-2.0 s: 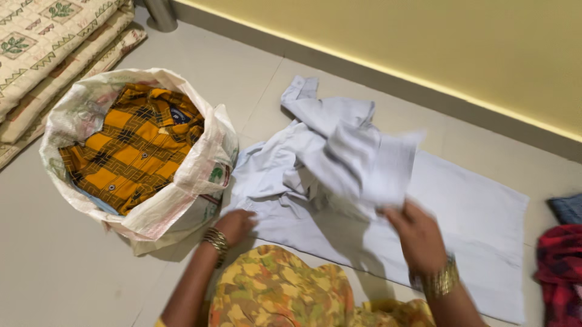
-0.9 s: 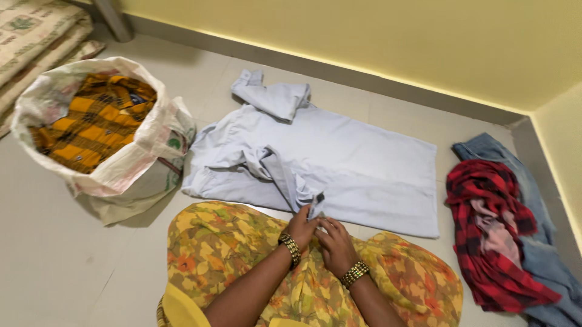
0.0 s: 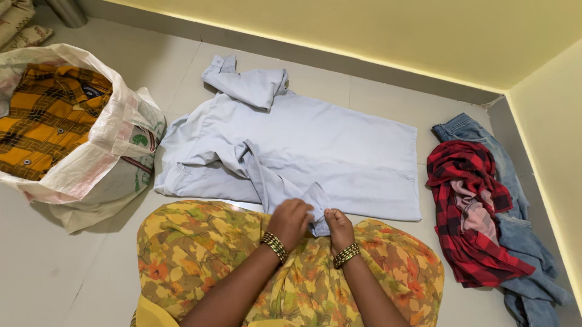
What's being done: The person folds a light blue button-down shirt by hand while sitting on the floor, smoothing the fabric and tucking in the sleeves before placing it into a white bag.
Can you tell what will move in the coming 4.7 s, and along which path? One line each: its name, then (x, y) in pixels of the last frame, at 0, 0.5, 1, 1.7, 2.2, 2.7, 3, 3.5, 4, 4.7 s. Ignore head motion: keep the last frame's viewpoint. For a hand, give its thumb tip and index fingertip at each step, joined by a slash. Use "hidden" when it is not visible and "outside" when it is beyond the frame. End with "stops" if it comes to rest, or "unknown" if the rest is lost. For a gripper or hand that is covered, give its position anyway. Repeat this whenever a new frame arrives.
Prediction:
light blue button-down shirt: (289, 153) (293, 153) (292, 155) (287, 154) (269, 155) (272, 156) (271, 161) (261, 159) (275, 155) (286, 154)
left hand: (312, 216)/(311, 208) (310, 213)/(305, 208) (314, 224)/(310, 222) (317, 227)/(316, 225) (293, 203)/(288, 197) (255, 160)/(256, 163) (256, 170)/(255, 174) (236, 147)/(234, 146) (266, 192)/(269, 195) (219, 161)/(221, 167)
right hand: (327, 210)/(323, 216) (313, 225)/(309, 219) (326, 216)/(323, 215) (345, 153)/(345, 155) (337, 29)/(331, 10) outside (356, 8)/(371, 3) (362, 29)/(365, 19) outside (397, 195)/(388, 190)

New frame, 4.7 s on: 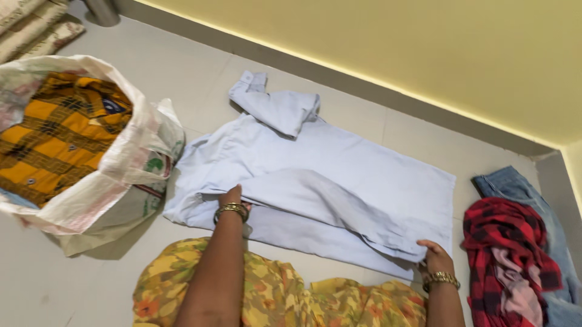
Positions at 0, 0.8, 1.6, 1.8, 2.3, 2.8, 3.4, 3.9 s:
light blue button-down shirt: (309, 186) (310, 189) (314, 189) (312, 187) (296, 180) (323, 191) stops
left hand: (238, 185)/(239, 190) (237, 195)/(231, 198) (284, 190)/(285, 183) (306, 216)/(300, 193) (325, 213)/(321, 194) (324, 217)/(316, 195) (333, 225)/(329, 203) (286, 201)/(272, 183)
right hand: (427, 248)/(417, 240) (415, 248)/(421, 233) (406, 243)/(420, 245) (410, 241)/(424, 235) (348, 219)/(354, 208) (353, 230)/(365, 214) (334, 229)/(343, 211) (332, 231)/(340, 212)

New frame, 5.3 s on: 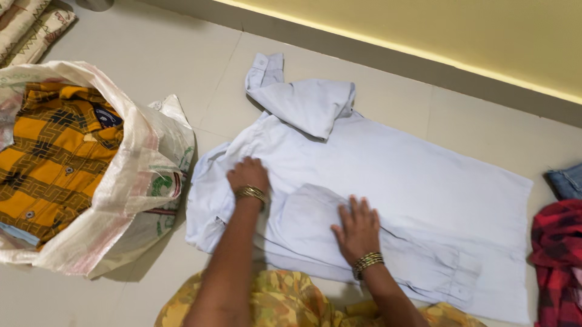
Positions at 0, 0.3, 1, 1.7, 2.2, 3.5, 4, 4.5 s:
light blue button-down shirt: (355, 200) (365, 189) (349, 182) (342, 184) (339, 185) (340, 184) (341, 188) (332, 179)
left hand: (265, 168)/(257, 162) (226, 141)/(230, 137) (232, 135)/(234, 137) (241, 122)/(241, 124) (253, 123)/(249, 110) (381, 191)/(372, 168) (437, 214)/(434, 191) (420, 184)/(417, 165)
right hand: (333, 226)/(340, 206) (324, 225)/(326, 203) (324, 224)/(326, 205) (324, 222)/(326, 204) (326, 228)/(327, 206) (423, 206)/(443, 192) (438, 212)/(453, 196) (447, 186)/(452, 173)

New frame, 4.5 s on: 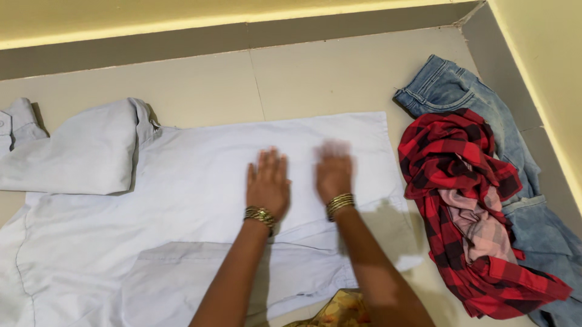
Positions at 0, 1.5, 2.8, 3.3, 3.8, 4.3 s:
light blue button-down shirt: (182, 213) (196, 234) (200, 258) (191, 256) (191, 255) (182, 261)
left hand: (285, 175)/(277, 152) (41, 231)/(44, 211) (232, 243)/(233, 237) (252, 228)/(230, 206) (304, 218)/(299, 194) (288, 207)/(273, 182)
right hand: (316, 162)/(318, 144) (384, 162)/(383, 155) (324, 202)/(322, 189) (304, 220)/(321, 194) (308, 212)/(308, 191) (337, 190)/(352, 174)

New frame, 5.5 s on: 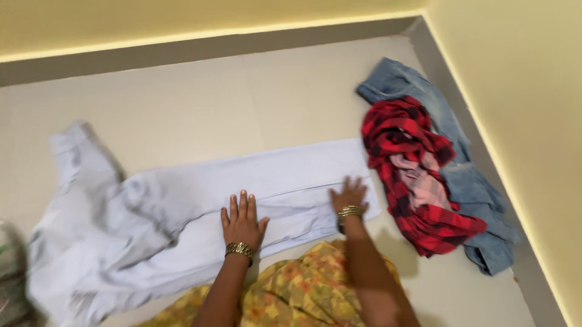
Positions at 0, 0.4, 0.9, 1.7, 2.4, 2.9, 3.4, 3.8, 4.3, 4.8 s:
light blue button-down shirt: (200, 218) (222, 212) (217, 219) (206, 217) (209, 226) (219, 221) (186, 235) (212, 222) (222, 211) (215, 210)
left hand: (266, 218)/(250, 195) (224, 234)/(209, 221) (113, 200)/(90, 193) (88, 194)/(88, 191) (127, 253)/(132, 248) (109, 261)/(114, 257) (93, 218)/(98, 215) (80, 212)/(83, 218) (112, 199)/(129, 203) (73, 184)/(99, 196)
right hand: (330, 190)/(349, 175) (298, 202)/(304, 180) (255, 222)/(259, 200) (338, 197)/(346, 180) (154, 214)/(159, 196) (126, 194)/(131, 188) (70, 192)/(61, 185) (166, 249)/(165, 238) (131, 181)/(138, 176) (172, 209)/(165, 206)

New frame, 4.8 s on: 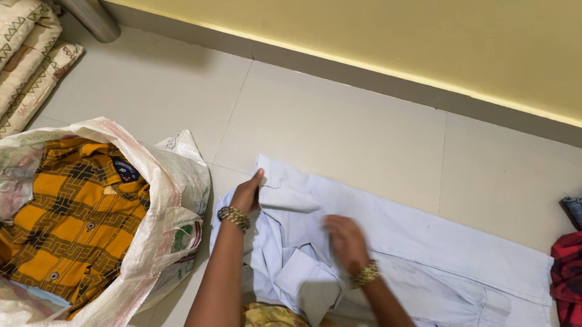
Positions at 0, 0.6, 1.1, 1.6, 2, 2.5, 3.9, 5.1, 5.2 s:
light blue button-down shirt: (373, 254) (365, 252) (370, 252) (374, 251) (369, 249) (367, 253) (352, 246) (360, 237) (358, 238)
left hand: (262, 170)/(268, 186) (285, 175)/(286, 164) (286, 196)/(272, 171) (313, 199)/(312, 177) (298, 184)/(291, 162) (295, 179)/(279, 157) (415, 245)/(412, 220) (388, 251)/(386, 225) (385, 266)/(384, 238)
right hand: (332, 232)/(326, 226) (366, 242)/(371, 225) (317, 217)/(322, 195) (316, 206)/(321, 185) (331, 196)/(344, 179) (316, 199)/(324, 179) (417, 236)/(430, 219) (513, 264)/(535, 256) (514, 273)/(531, 268)

